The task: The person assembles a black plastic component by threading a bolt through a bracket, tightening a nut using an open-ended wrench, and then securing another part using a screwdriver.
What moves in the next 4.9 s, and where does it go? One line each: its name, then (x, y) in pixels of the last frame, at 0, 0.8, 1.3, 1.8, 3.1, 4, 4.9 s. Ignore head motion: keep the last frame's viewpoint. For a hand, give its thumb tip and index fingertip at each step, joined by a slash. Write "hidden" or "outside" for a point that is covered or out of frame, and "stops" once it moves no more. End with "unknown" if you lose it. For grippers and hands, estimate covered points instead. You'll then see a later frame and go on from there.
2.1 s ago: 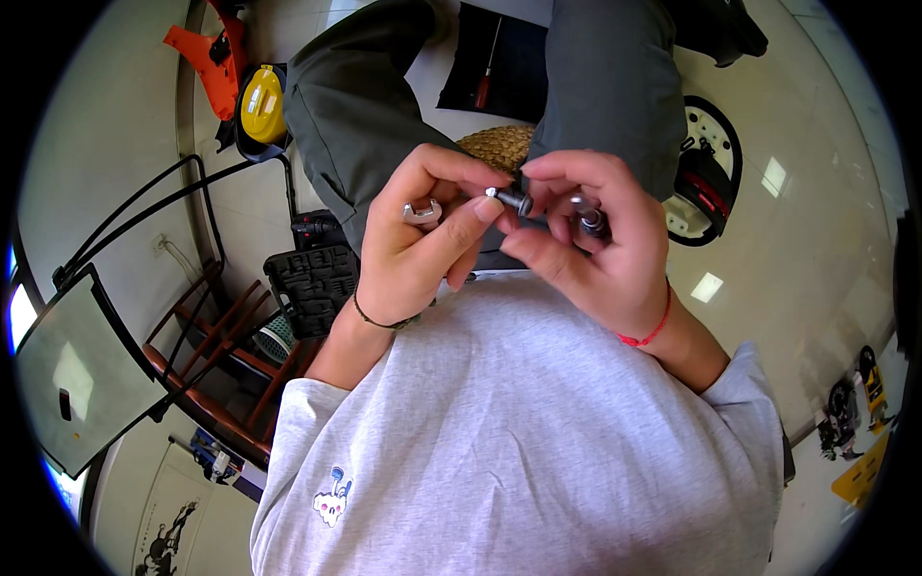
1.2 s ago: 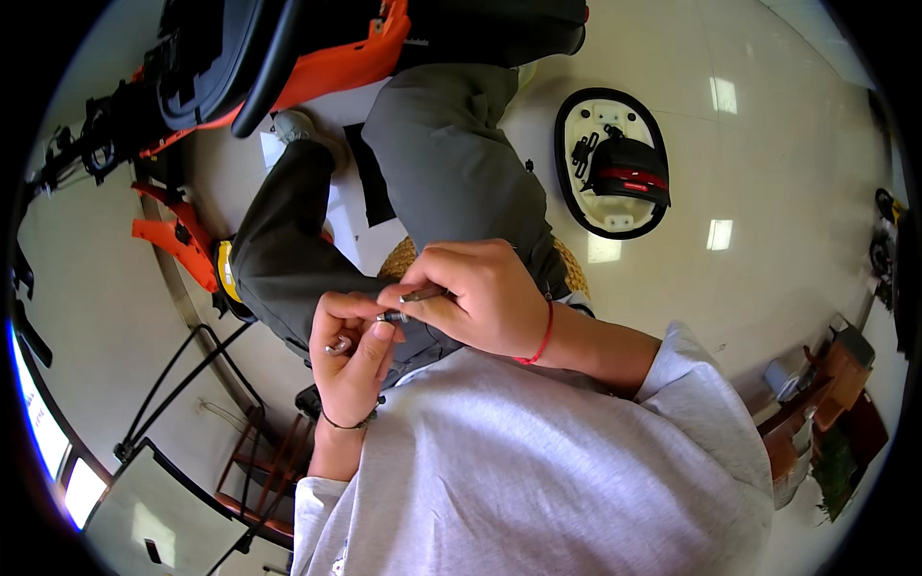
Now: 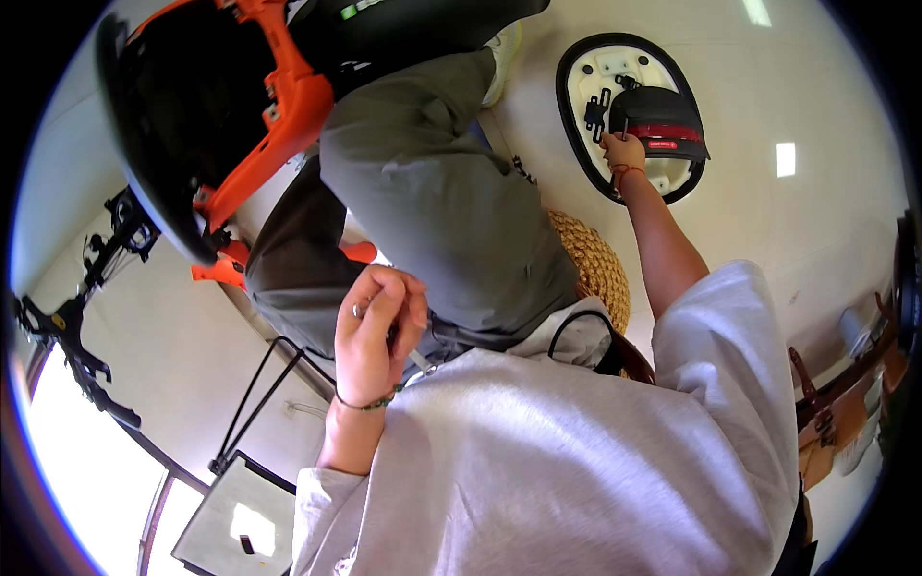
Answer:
silver combination wrench: (360, 311) (436, 385) (325, 305) (305, 219) (330, 165) (322, 167) (319, 169)
black L-shaped socket screwdriver: (624, 134) (609, 141) (376, 250) (334, 172) (353, 121) (348, 124) (346, 126)
left hand: (392, 283)/(414, 289) (452, 401)/(478, 409) (356, 290)/(363, 281) (340, 191)/(345, 184) (363, 145)/(355, 142) (356, 148)/(346, 146) (353, 151)/(345, 148)
right hand: (599, 131)/(601, 141) (602, 124)/(580, 107) (361, 240)/(373, 245) (330, 164)/(338, 167) (343, 106)/(355, 101) (341, 105)/(350, 104) (339, 103)/(345, 104)

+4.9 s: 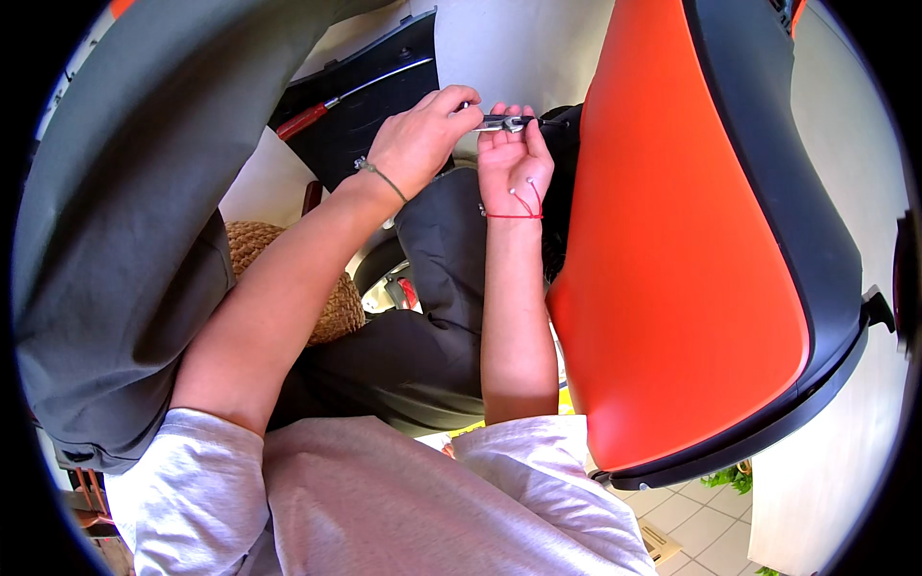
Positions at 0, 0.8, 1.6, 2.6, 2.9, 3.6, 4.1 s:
silver combination wrench: (483, 124) (492, 105) (459, 97) (449, 133) (395, 90) (341, 111) (341, 111)
left hand: (458, 129)/(473, 119) (475, 123)/(496, 92) (482, 96)/(457, 120) (473, 93)/(463, 125) (410, 94)/(392, 105) (474, 86)/(473, 66) (477, 121)/(471, 108)

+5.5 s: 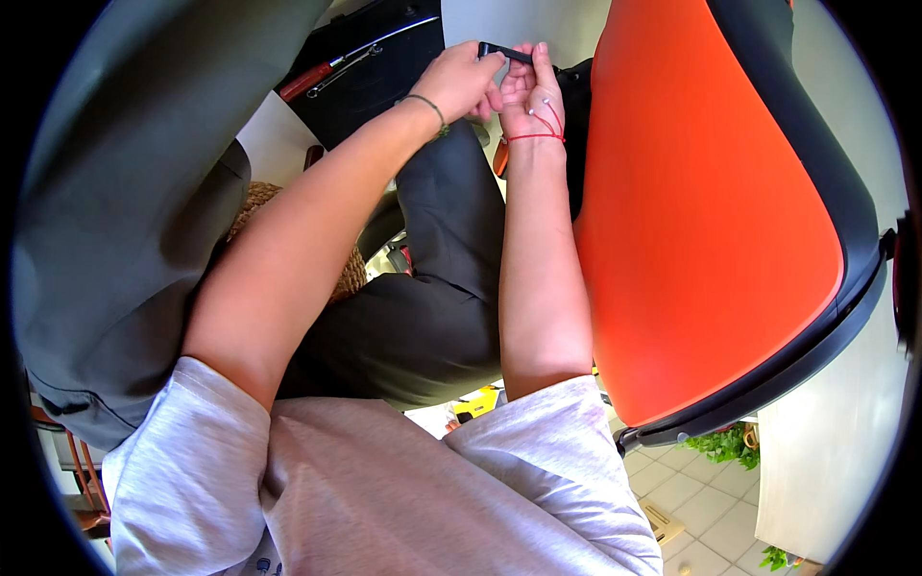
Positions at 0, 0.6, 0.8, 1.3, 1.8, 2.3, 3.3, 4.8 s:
left hand: (505, 58)/(499, 76) (498, 50)/(490, 65) (489, 51)/(480, 80) (491, 51)/(481, 77) (496, 59)/(488, 68) (500, 46)/(498, 63) (491, 54)/(490, 70) (494, 66)/(478, 61)

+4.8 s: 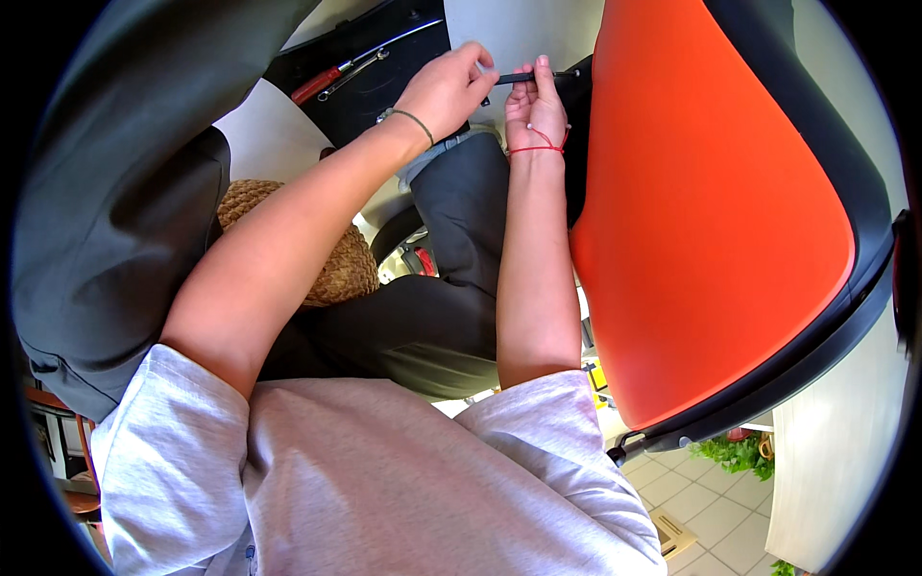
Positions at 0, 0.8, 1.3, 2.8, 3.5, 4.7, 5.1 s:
black L-shaped socket screwdriver: (519, 78) (514, 68) (517, 70) (542, 76) hidden hidden hidden
left hand: (498, 74)/(483, 68) (501, 77)/(491, 69) (498, 58)/(489, 56) (563, 70)/(574, 64) (559, 75)/(576, 67) stops

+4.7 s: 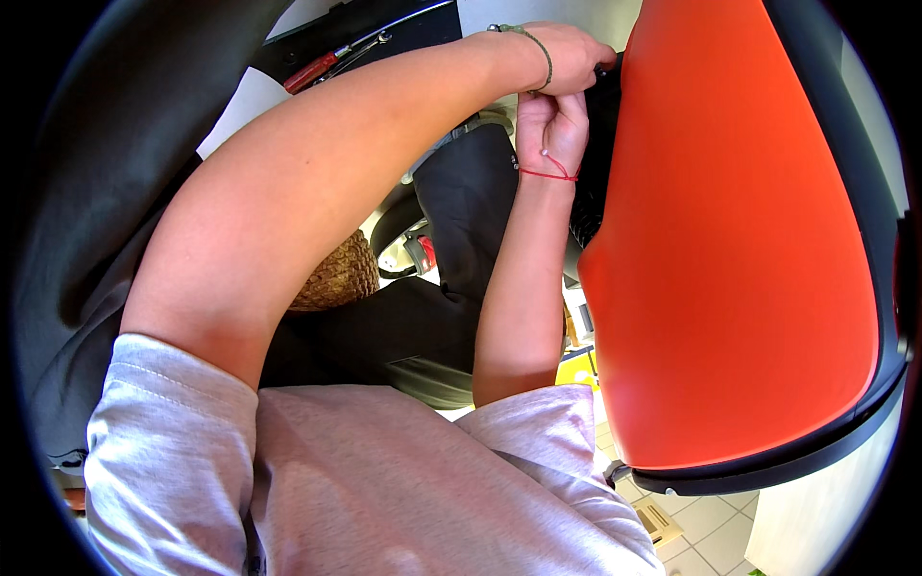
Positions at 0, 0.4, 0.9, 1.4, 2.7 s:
left hand: (582, 76)/(603, 66) (579, 75)/(605, 65) (579, 72)/(603, 61) (584, 72)/(592, 64) (584, 62)/(580, 58)
right hand: (565, 72)/(567, 51) (550, 64)/(561, 56) (557, 74)/(558, 60) (556, 60)/(562, 50) (527, 73)/(533, 59)

